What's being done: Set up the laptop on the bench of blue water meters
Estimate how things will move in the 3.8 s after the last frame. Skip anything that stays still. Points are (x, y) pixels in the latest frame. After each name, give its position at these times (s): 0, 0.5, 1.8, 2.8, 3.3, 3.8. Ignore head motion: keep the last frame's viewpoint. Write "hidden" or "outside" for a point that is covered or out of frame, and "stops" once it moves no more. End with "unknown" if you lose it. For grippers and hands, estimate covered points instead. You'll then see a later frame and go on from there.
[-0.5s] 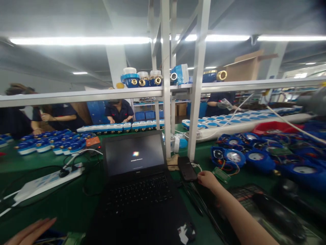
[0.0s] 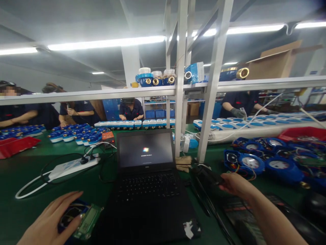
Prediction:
black smartphone: (192, 173) (184, 179) (179, 194) (176, 190) (196, 172) (205, 178)

